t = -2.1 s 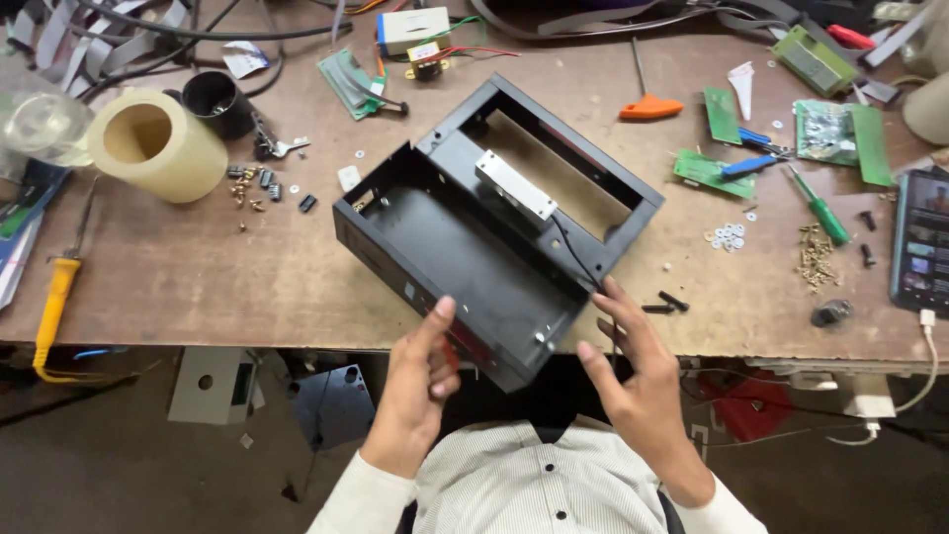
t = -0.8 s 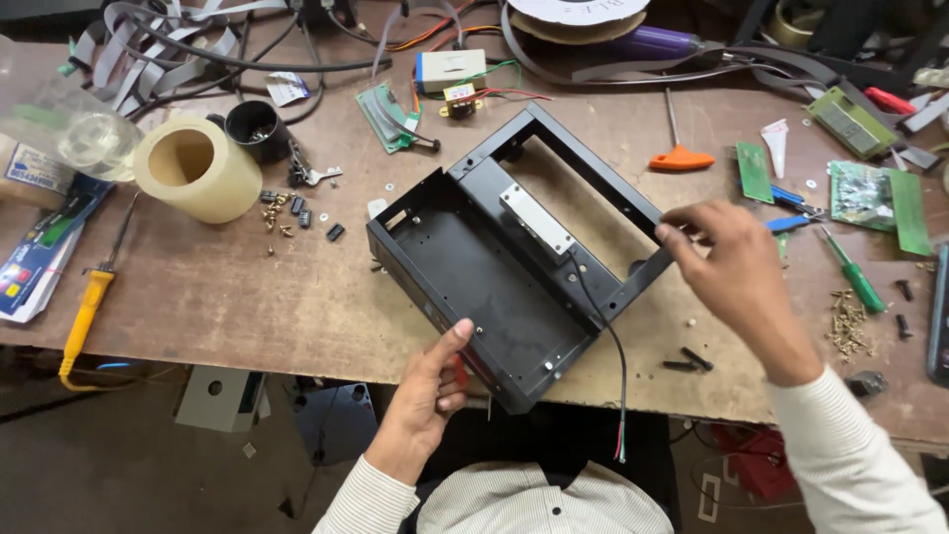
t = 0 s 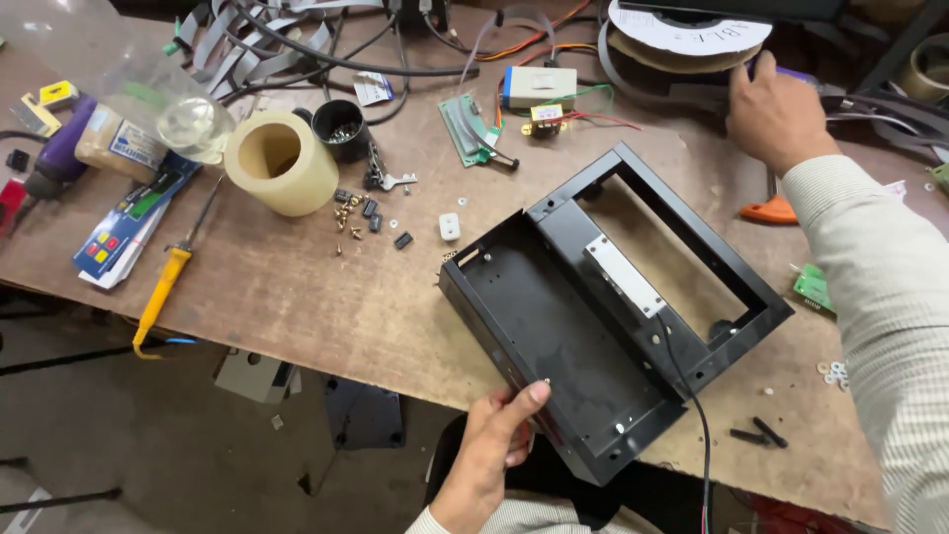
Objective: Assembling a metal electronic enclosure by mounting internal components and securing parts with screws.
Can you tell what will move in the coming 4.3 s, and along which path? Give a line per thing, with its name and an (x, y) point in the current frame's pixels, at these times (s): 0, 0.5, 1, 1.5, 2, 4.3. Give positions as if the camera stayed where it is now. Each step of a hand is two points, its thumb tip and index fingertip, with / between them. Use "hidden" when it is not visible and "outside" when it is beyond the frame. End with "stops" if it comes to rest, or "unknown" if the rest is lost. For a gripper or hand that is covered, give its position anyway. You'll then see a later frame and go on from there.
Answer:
left hand: (540, 387)/(533, 407) (545, 387)/(545, 398) (540, 382)/(537, 395) (534, 370)/(507, 405) (536, 371)/(515, 403) (540, 369)/(523, 393)
right hand: (735, 112)/(746, 62) (717, 121)/(747, 109) (695, 371)/(725, 315) (609, 400)/(585, 363) (566, 384)/(556, 374) unknown

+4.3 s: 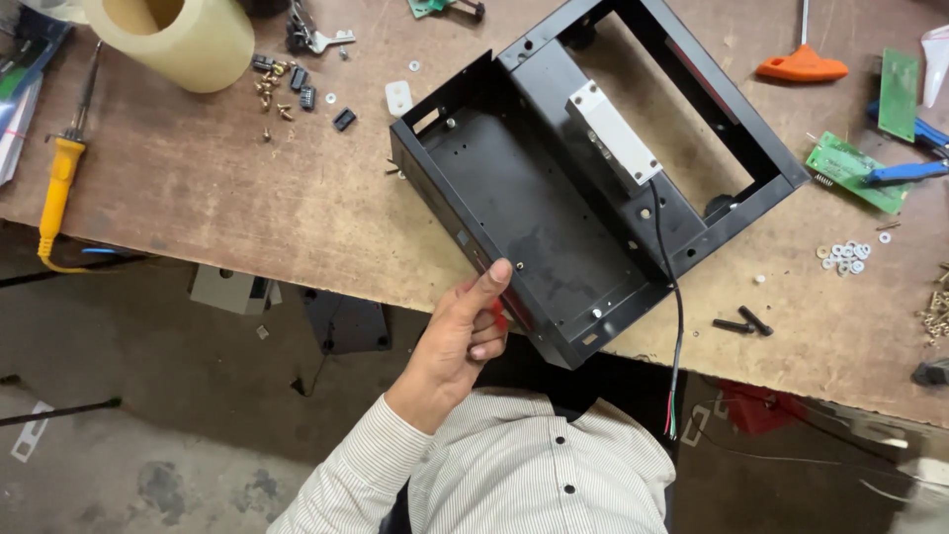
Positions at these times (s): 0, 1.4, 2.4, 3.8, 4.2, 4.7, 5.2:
black metal enclosure with load cell: (590, 171) (598, 178) (599, 176) (626, 215) (626, 215) (619, 214) (597, 207)
green-handled nut driver: hidden (534, 291) (548, 282) (805, 183) stops
long brass screw: hidden hidden hidden (600, 450) (623, 461) (522, 402) hidden
left hand: (498, 264)/(484, 292) (500, 272)/(483, 295) (502, 269)/(478, 294) (549, 365)/(640, 358) (576, 445)/(620, 422) (520, 406)/(530, 394) (523, 379)/(531, 365)

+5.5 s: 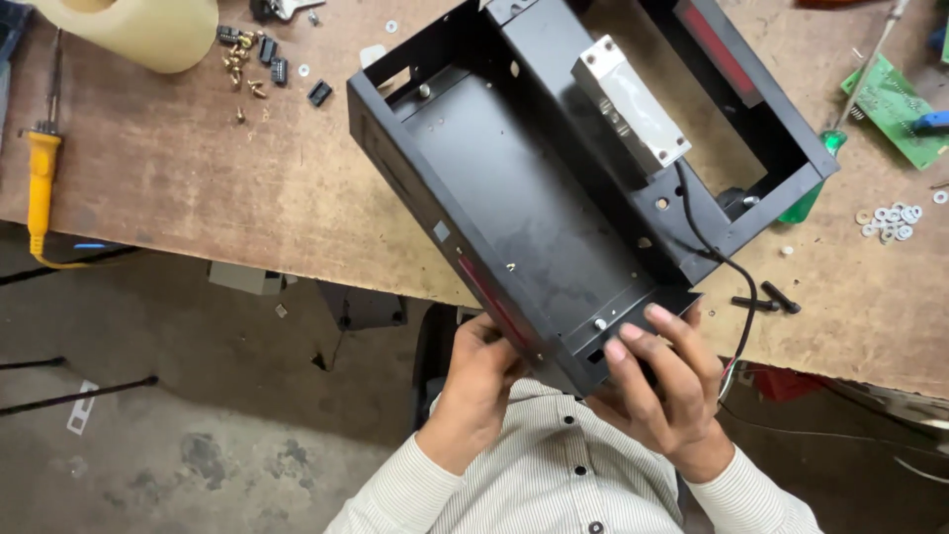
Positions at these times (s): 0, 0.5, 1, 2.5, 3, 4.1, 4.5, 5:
black metal enclosure with load cell: (581, 171) (576, 175) (577, 177) (580, 170) (576, 168) (604, 164) (588, 155) (580, 149)
left hand: (529, 329)/(538, 321) (513, 263)/(539, 270) (503, 277)/(525, 286) (519, 276)/(545, 287) (507, 275)/(533, 283) (495, 240)/(544, 243) (496, 240)/(541, 246) (483, 239)/(537, 239)
right hand: (583, 373)/(614, 344) (581, 387)/(614, 359) (575, 385)/(611, 359) (572, 379)/(612, 354) (571, 376)/(614, 351) (600, 380)/(633, 348) outside outside

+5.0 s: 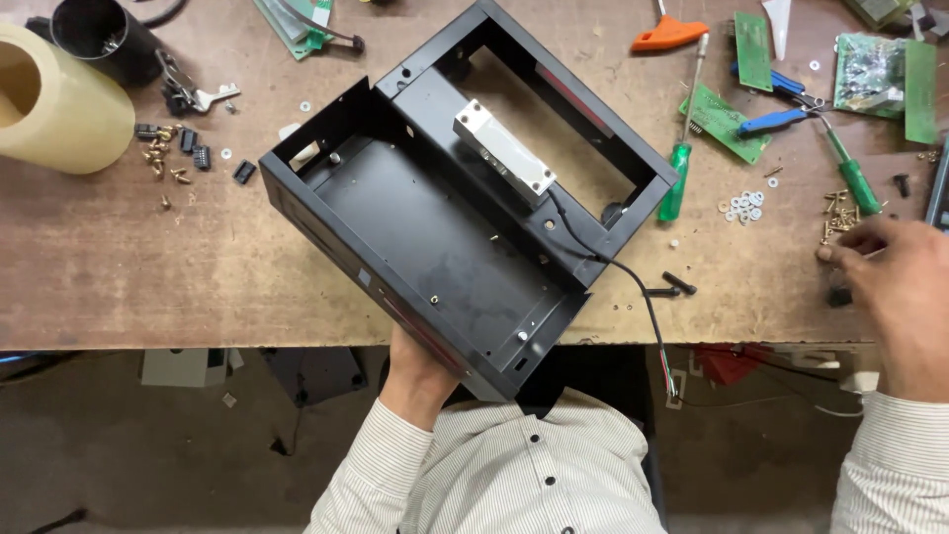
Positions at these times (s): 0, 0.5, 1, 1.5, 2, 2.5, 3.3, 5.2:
black metal enclosure with load cell: (469, 200) (484, 207) (478, 209) (479, 212) (482, 212) (483, 210) (482, 210) (489, 200)
left hand: (403, 289)/(452, 283) (406, 284)/(465, 278) (407, 280)/(460, 273) (404, 280)/(462, 271) (405, 283)/(463, 271) (405, 283)/(462, 274) (408, 278)/(468, 263) (406, 280)/(466, 274)
right hand: (822, 249)/(842, 242) (716, 231)/(705, 216) (517, 259)/(492, 239) (515, 260)/(484, 252) (503, 255)/(508, 251) (508, 253)/(495, 242) (469, 255)/(437, 192) unknown

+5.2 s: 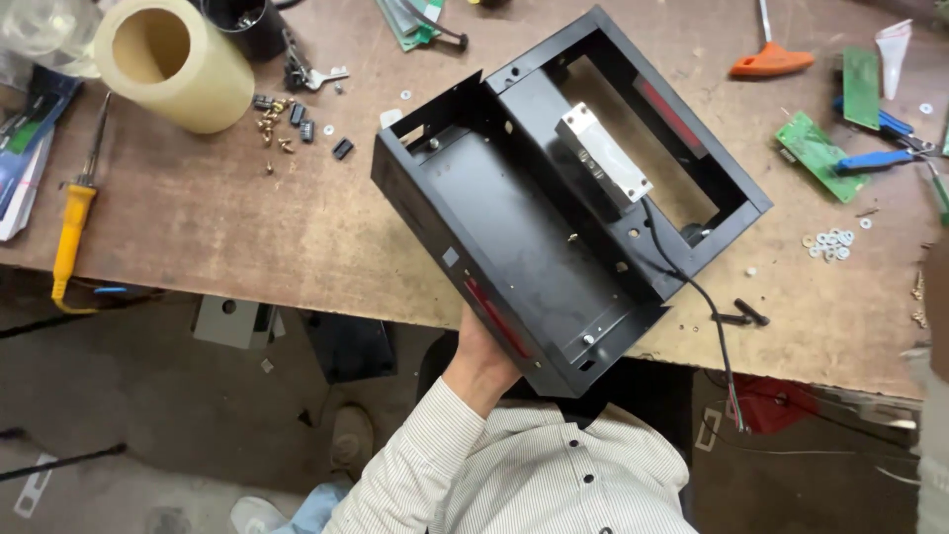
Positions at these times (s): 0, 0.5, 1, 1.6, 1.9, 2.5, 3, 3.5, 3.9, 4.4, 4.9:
green-handled nut driver: hidden (676, 186) (659, 184) (651, 189) (632, 201) (638, 190) (644, 194) (650, 194) (640, 182) stops

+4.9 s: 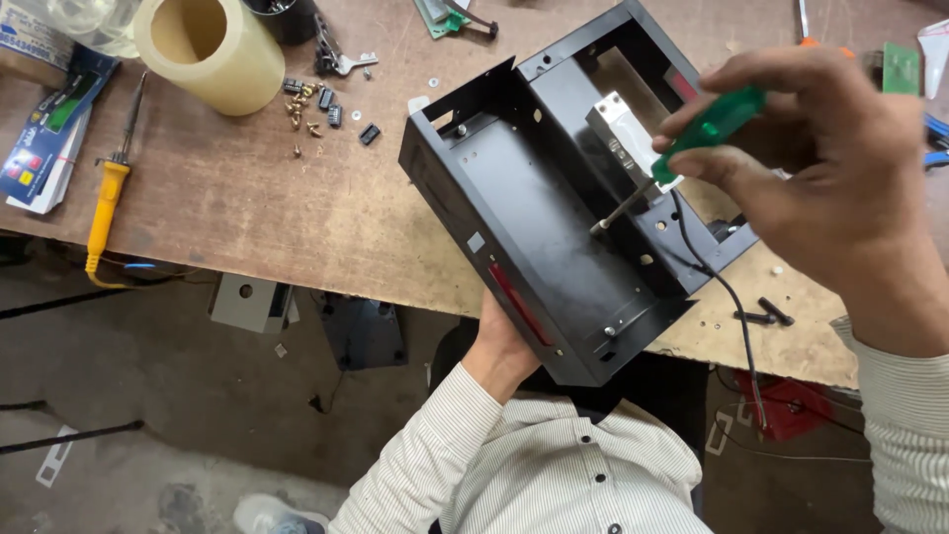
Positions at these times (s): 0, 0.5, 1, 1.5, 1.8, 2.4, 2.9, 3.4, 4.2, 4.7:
black metal enclosure with load cell: (590, 191) (590, 188) (594, 188) (586, 192) (600, 199) (585, 229) (583, 239) (584, 236) (596, 241) (599, 209)
green-handled nut driver: (673, 160) (674, 157) (694, 153) (704, 314) (708, 379) (680, 420) (675, 410) (668, 398) (684, 410) (712, 416)
long brass screw: (593, 230) (593, 228) (597, 229) (589, 227) (603, 236) (589, 271) (586, 277) (581, 275) (591, 280) (600, 247)
left hand: (500, 249)/(563, 247) (501, 251)/(563, 253) (502, 248)/(573, 248) (491, 254)/(554, 254) (515, 301)/(546, 294) (545, 361)/(553, 356) (560, 340)/(575, 324) (553, 336)/(570, 332) (532, 329)/(559, 346) (514, 287)/(589, 294)
right hand: (682, 150)/(716, 85) (681, 157)/(701, 53) (684, 156)/(749, 91) unknown

